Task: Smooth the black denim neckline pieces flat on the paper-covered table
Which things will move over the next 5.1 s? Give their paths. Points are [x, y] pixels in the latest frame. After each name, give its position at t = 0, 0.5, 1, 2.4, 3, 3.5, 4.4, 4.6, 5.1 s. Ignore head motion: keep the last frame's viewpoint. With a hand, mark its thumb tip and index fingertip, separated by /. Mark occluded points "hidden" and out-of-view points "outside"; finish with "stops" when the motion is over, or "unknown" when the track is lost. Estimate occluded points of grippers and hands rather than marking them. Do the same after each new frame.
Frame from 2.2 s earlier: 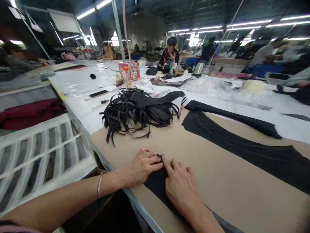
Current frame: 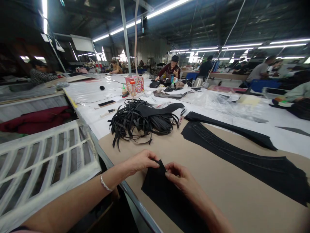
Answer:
black denim neckline piece: [183, 212] [177, 215] [175, 216] [177, 219] [184, 219] [180, 216] [179, 213] [179, 212] [178, 211]
left hand: [161, 167]/[160, 167] [158, 168]/[159, 170] [155, 171]/[159, 174] [160, 174]/[163, 177] [159, 171]/[159, 172] [161, 172]/[162, 173] [160, 165]/[161, 167] stops
right hand: [167, 174]/[165, 172] [164, 166]/[162, 167] [165, 167]/[161, 171] [167, 171]/[165, 176] [173, 166]/[170, 170] [167, 166]/[167, 175] [166, 163]/[167, 175] stops

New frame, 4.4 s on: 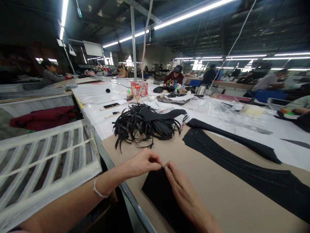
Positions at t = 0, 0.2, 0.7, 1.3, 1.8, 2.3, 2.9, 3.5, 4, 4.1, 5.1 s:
black denim neckline piece: [178, 217] [177, 216] [177, 215] [172, 214] [172, 215] [172, 215] [179, 211] [174, 209] [172, 207] [172, 207] [176, 205]
left hand: [161, 169]/[162, 171] [160, 169]/[162, 171] [160, 167]/[163, 170] [161, 166]/[163, 169] [161, 165]/[163, 169] [162, 167]/[165, 170] [162, 160]/[165, 164] [162, 162]/[167, 166] [162, 162]/[166, 166] [162, 162]/[166, 165] [161, 157]/[165, 161]
right hand: [167, 167]/[167, 179] [166, 167]/[166, 178] [167, 165]/[166, 176] [166, 168]/[167, 171] [168, 169]/[167, 172] [168, 168]/[167, 171] [173, 164]/[169, 164] [171, 165]/[168, 172] [172, 166]/[168, 172] [172, 166]/[168, 173] [171, 167]/[171, 174]

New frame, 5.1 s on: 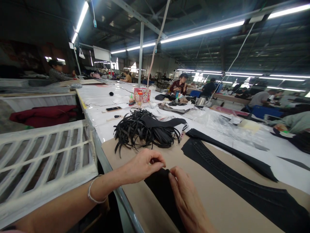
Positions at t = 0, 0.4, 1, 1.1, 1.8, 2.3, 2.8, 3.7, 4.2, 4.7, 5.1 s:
black denim neckline piece: [174, 216] [173, 217] [174, 217] [173, 217] [174, 217] [175, 217] [179, 218] outside outside [176, 232] outside
left hand: [162, 165]/[165, 169] [162, 170]/[166, 174] [162, 170]/[166, 173] [161, 170]/[167, 174] [164, 163]/[164, 171] [164, 165]/[164, 169] [170, 168]/[165, 170] [165, 185]/[171, 186] [165, 185]/[169, 190] [165, 185]/[168, 192] [162, 186]/[169, 194]
right hand: [171, 176]/[170, 183] [168, 177]/[167, 183] [170, 173]/[168, 182] [170, 173]/[168, 182] [170, 170]/[169, 179] [168, 171]/[167, 178] [167, 169]/[167, 177] [173, 199]/[172, 195] [175, 200]/[171, 195] [175, 202]/[171, 200] [178, 207]/[173, 206]

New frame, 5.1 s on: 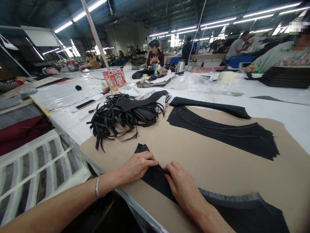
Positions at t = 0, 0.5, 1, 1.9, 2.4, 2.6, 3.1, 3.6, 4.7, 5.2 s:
black denim neckline piece: [171, 196] [174, 197] [176, 198] [184, 202] [188, 205] [188, 206] [197, 211] [205, 214] [206, 215] [208, 217]
left hand: [150, 163]/[159, 167] [154, 164]/[164, 169] [153, 172]/[165, 172] [153, 182]/[168, 174] [160, 181]/[173, 176] [169, 185]/[180, 183] [166, 193]/[183, 186] [174, 193]/[190, 190] [184, 193]/[193, 192] [183, 204]/[198, 200]
right hand: [168, 175]/[164, 176] [169, 175]/[163, 175] [170, 177]/[165, 178] [182, 185]/[176, 188] [188, 190]/[182, 194] [189, 192]/[182, 193] [199, 198]/[195, 202] [211, 204]/[208, 210] [211, 203]/[208, 210] [211, 206]/[210, 211]

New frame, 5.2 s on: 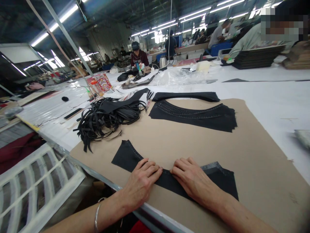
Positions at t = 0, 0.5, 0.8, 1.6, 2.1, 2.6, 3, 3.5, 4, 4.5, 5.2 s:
left hand: [153, 178]/[165, 172] [162, 184]/[171, 173] [158, 179]/[165, 171] [168, 176]/[178, 177] [170, 178]/[180, 178] [177, 179]/[188, 182] [177, 186]/[189, 178] [180, 186]/[195, 180] [189, 193]/[201, 180] [193, 190]/[206, 181] [202, 190]/[212, 182]
right hand: [174, 174]/[174, 178] [175, 175]/[171, 178] [177, 180]/[176, 174] [187, 177]/[185, 179] [192, 181]/[189, 178] [195, 181]/[194, 183] [203, 182]/[205, 188] [211, 184]/[211, 189] [214, 184]/[213, 187] [223, 184]/[218, 186] [237, 188]/[219, 183]

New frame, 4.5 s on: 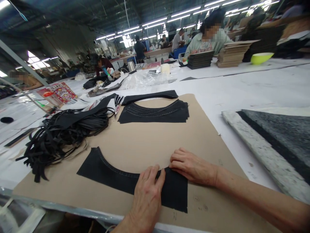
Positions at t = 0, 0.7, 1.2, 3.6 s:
left hand: [154, 183]/[165, 171] [162, 179]/[170, 170] [163, 179]/[174, 165] [135, 198]/[135, 175]
right hand: [174, 169]/[173, 172] [184, 169]/[173, 169] [189, 161]/[179, 159] unknown

